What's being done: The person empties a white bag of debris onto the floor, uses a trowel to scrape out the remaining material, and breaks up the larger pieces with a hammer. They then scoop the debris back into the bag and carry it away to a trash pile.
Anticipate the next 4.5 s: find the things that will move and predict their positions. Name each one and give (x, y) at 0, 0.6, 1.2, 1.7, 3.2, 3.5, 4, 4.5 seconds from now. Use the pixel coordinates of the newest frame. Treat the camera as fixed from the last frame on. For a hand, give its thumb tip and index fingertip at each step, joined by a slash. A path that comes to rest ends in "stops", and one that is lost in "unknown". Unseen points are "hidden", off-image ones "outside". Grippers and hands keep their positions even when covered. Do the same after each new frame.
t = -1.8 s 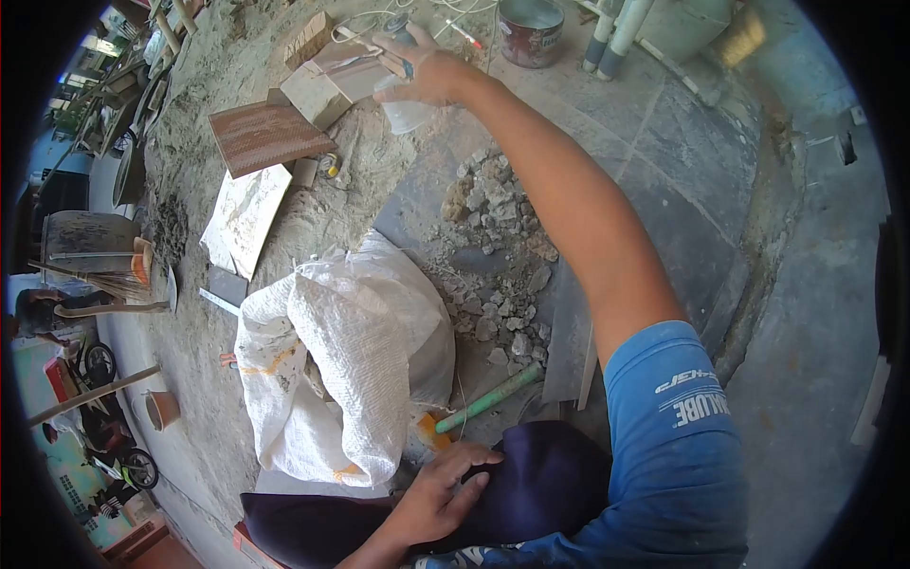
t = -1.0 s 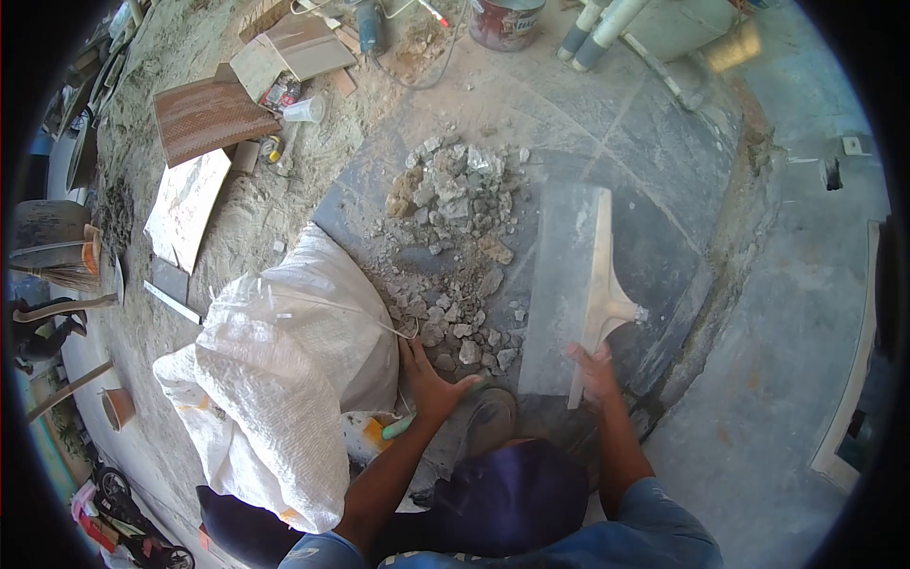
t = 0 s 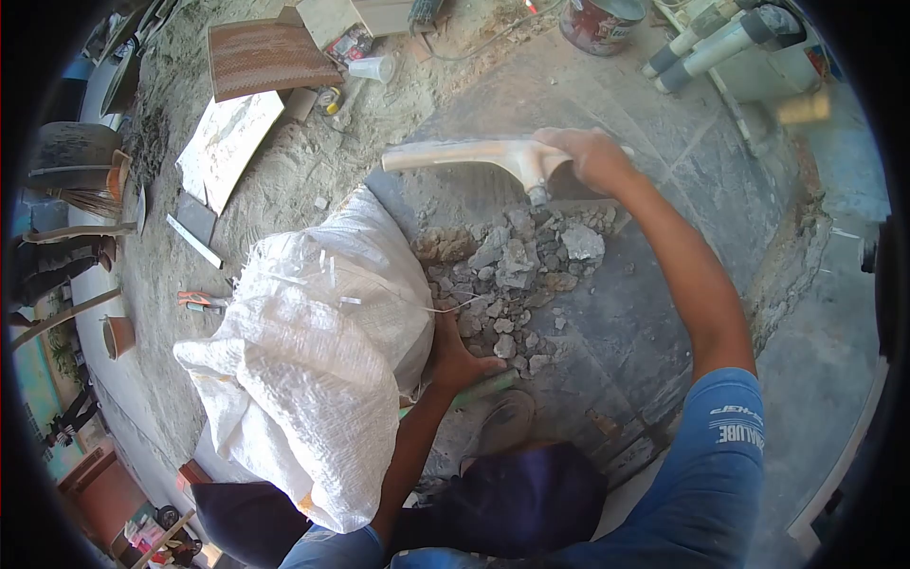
white woven sack: (310, 356) (310, 356) (310, 356) (310, 356) (310, 356) (293, 301) (301, 300) (199, 335)
wide floor squeegee head: (498, 164) (664, 173) (630, 237) (553, 252) (404, 462) (402, 437) (345, 460) (308, 434)
pile of concrete rubble: (515, 277) (524, 283) (524, 283) (510, 271) (292, 520) (296, 397) (203, 414) (171, 383)
left hand: (504, 364)/(444, 304) (491, 326)/(435, 286) (468, 249)/(440, 228) (493, 253)/(477, 229) (248, 464)/(237, 424) (269, 362)/(277, 351) (253, 359)/(251, 362) (134, 393)/(145, 391)
right hand: (572, 157)/(542, 142) (682, 240)/(685, 218) (637, 290)/(642, 280) (530, 315)/(531, 297) (374, 559)/(403, 527) (379, 513)/(403, 498) (295, 525)/(328, 502) (286, 536)/(310, 512)

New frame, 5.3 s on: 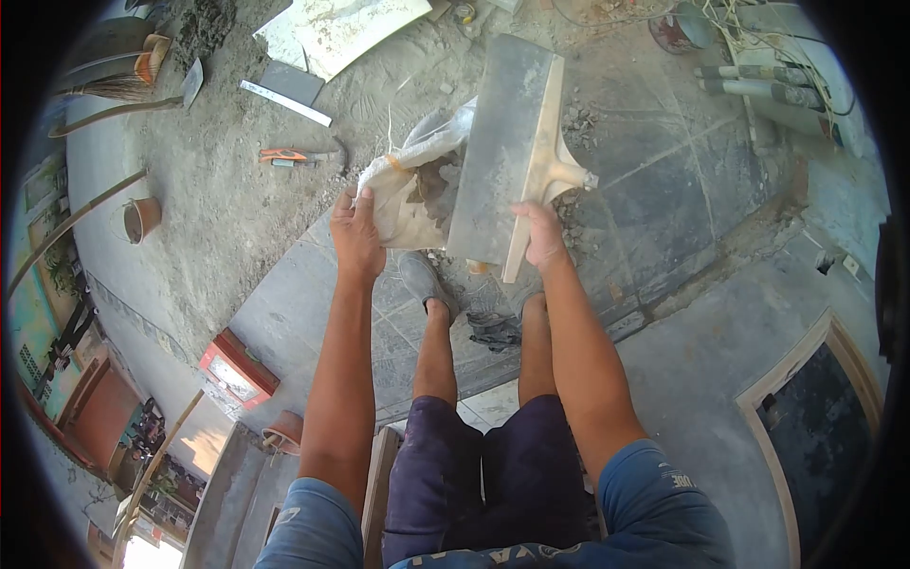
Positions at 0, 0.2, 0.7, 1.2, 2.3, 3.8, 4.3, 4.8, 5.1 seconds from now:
white woven sack: (415, 185) (473, 185) (440, 162) (456, 184) (438, 150) (352, 67) (409, 82) stops
wide floor squeegee head: (519, 159) (614, 191) (633, 147) (642, 223) (614, 124) (416, 73) (730, 208) (713, 239) (636, 245)
left hand: (365, 186)/(374, 182) (384, 194)/(392, 189) (335, 128)/(341, 131) (362, 199)/(350, 178) (259, 75)/(272, 96) outside (314, 262)/(269, 244) (411, 318)/(387, 302) (459, 301)/(439, 288)
right hand: (518, 207)/(512, 197) (612, 259)/(592, 225) (639, 212)/(622, 177) (620, 292)/(617, 271) (594, 241)/(572, 203) (354, 128)/(374, 122) (696, 259)/(701, 255) (713, 293)/(720, 282) (652, 292)/(658, 278)

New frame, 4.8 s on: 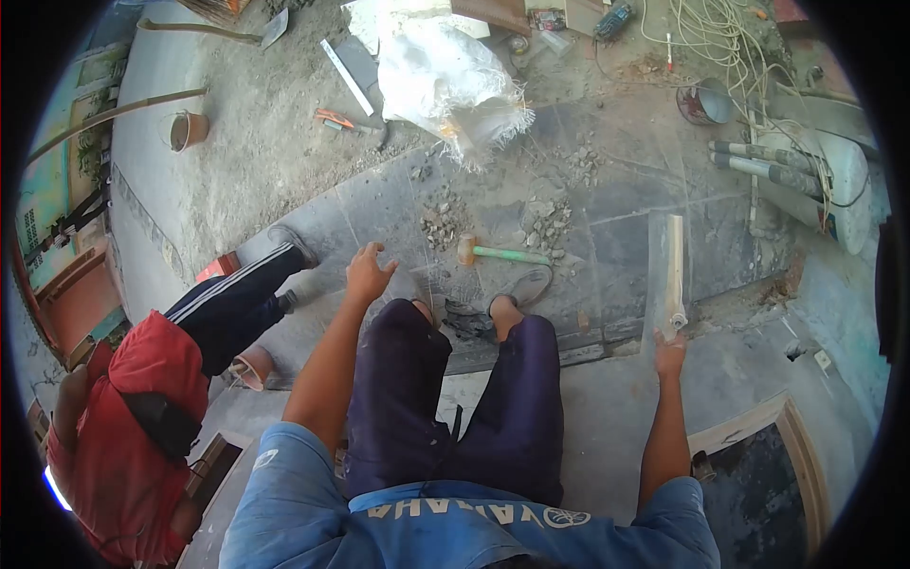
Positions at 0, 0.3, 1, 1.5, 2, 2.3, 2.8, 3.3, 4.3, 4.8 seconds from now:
white woven sack: (448, 83) (448, 83) (448, 83) (448, 83) (448, 83) (448, 83) (448, 83) (427, 64) (432, 64) (443, 60)
wide floor squeegee head: (668, 282) (603, 273) (616, 250) (609, 247) stops
mallet with green handle: (498, 253) (498, 253) (498, 253) (493, 254) (511, 254) (665, 254) (682, 250) (665, 271) stops
left hand: (395, 265)/(381, 248) (438, 272)/(425, 258) (339, 132)/(336, 133) (235, 116)/(222, 98) (392, 209)/(385, 186) (420, 201)/(413, 179) (461, 134)/(444, 124) (397, 15)/(393, 9) (369, 61)/(360, 45) (372, 29)/(383, 26)
right hand: (659, 330)/(669, 323) (604, 315)/(614, 306) (610, 275)/(619, 271) (506, 260)/(506, 253) (524, 263)/(527, 251) (648, 270)/(658, 269) (669, 243)/(683, 248) (502, 102)/(509, 98) (477, 70)/(481, 65) (498, 83)/(490, 72)

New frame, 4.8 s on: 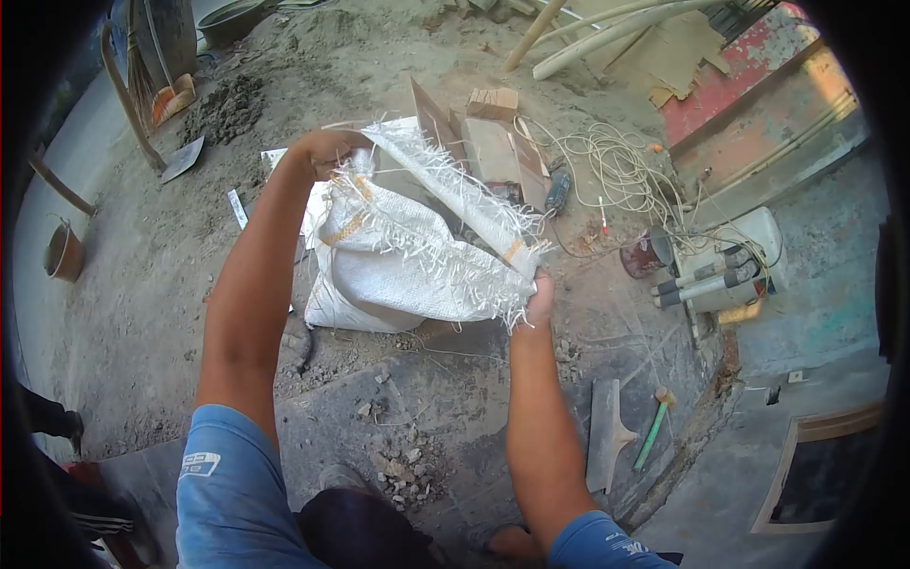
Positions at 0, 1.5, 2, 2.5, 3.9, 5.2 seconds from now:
white woven sack: (415, 235) (391, 257) (406, 265) (387, 251) (412, 253) (391, 243)
pile of concrete rubble: hidden hidden hidden hidden (405, 273) (394, 255)
left hand: (373, 141)/(383, 146) (260, 237)/(296, 228) (354, 242)/(336, 175) (338, 154)/(336, 175) (395, 256)/(393, 239) (351, 160)/(351, 155)
right hand: (524, 262)/(508, 247) (520, 207)/(496, 201) (459, 263)/(491, 272) (489, 286)/(483, 266) (412, 343)/(412, 329) (483, 239)/(497, 210)

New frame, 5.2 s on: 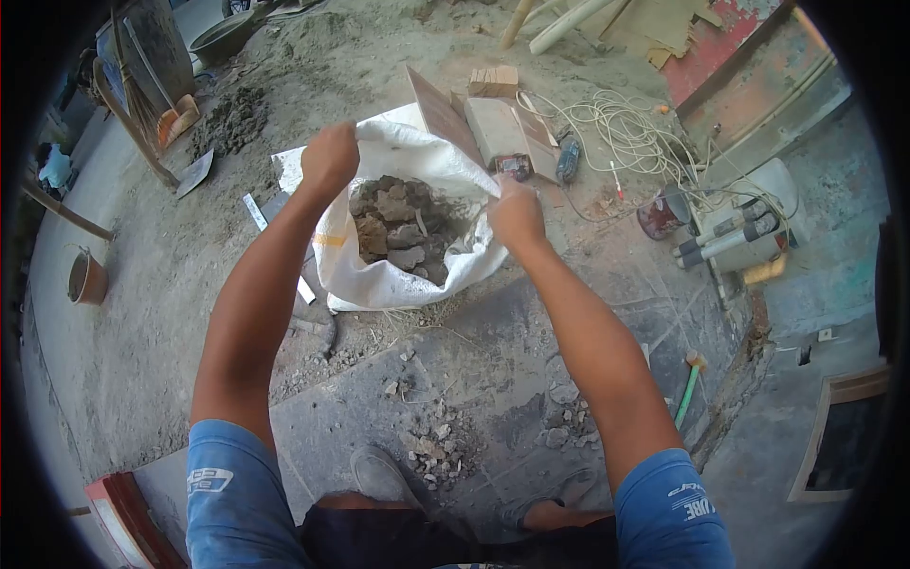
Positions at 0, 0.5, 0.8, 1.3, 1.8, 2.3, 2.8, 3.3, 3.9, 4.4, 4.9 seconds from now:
white woven sack: (402, 220) (407, 224) (409, 245) stops
wide floor squeegee head: (626, 396) (626, 396) (626, 396) (647, 396) (676, 276) (618, 357) (573, 351) (327, 405) (466, 453) (397, 502) (513, 422)
pile of concrete rubble: (402, 228) (414, 210) (452, 218) hidden hidden hidden hidden hidden hidden hidden hidden
left hand: (351, 143)/(351, 139) (378, 265)/(390, 236) (395, 319)/(405, 297) (415, 387)/(395, 346) (447, 420)/(422, 398) (445, 421)/(413, 410) (447, 394)/(420, 377) (412, 482)/(389, 486) (405, 524)/(392, 524) (507, 475)/(492, 470) (495, 486)/(478, 481)
right hand: (488, 202)/(499, 174) (481, 255)/(461, 223) (603, 357)/(611, 328) (630, 430)/(648, 428) (670, 307)/(671, 293) (622, 372)/(610, 360) (607, 357)/(596, 340) (339, 371)/(330, 377) (473, 404)/(464, 414) (403, 436)/(392, 445) (516, 380)/(503, 391)

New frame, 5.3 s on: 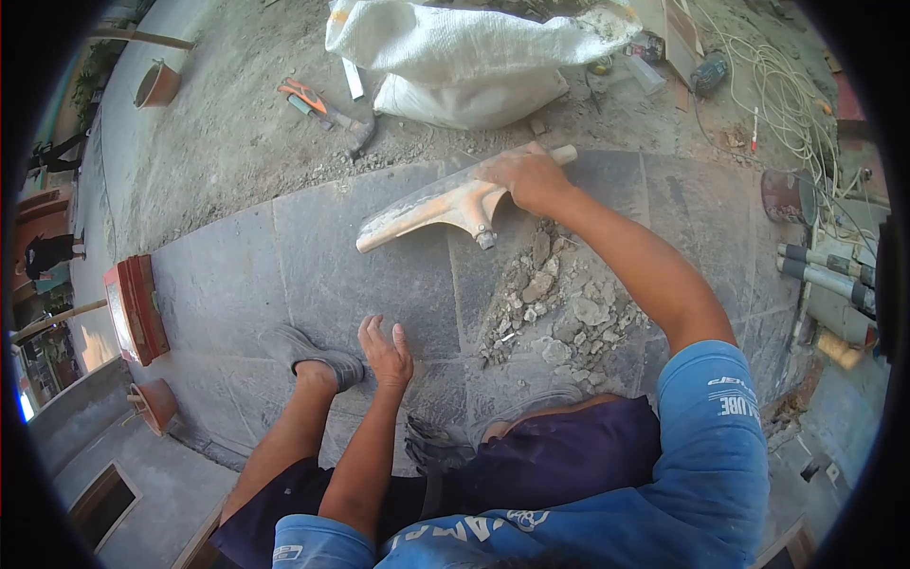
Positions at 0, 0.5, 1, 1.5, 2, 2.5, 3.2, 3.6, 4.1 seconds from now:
wide floor squeegee head: (458, 202) (590, 232) (612, 265) (518, 347) (481, 309) (515, 329) (592, 314) (608, 408) (636, 340)
left hand: (399, 327)/(380, 317) (448, 286)/(455, 260) (432, 198)/(437, 191) (307, 175)/(308, 149) (444, 167)/(458, 139) (443, 181)/(454, 150) (524, 205)/(539, 183) (522, 235)/(533, 219) (561, 222)/(588, 204)
right hand: (512, 181)/(488, 178) (651, 250)/(638, 221) (655, 294)/(647, 269) (575, 401)/(569, 375) (513, 364)/(520, 345) (569, 375)/(571, 353) (627, 354)/(628, 333) (647, 424)/(646, 408) (675, 370)/(677, 353)

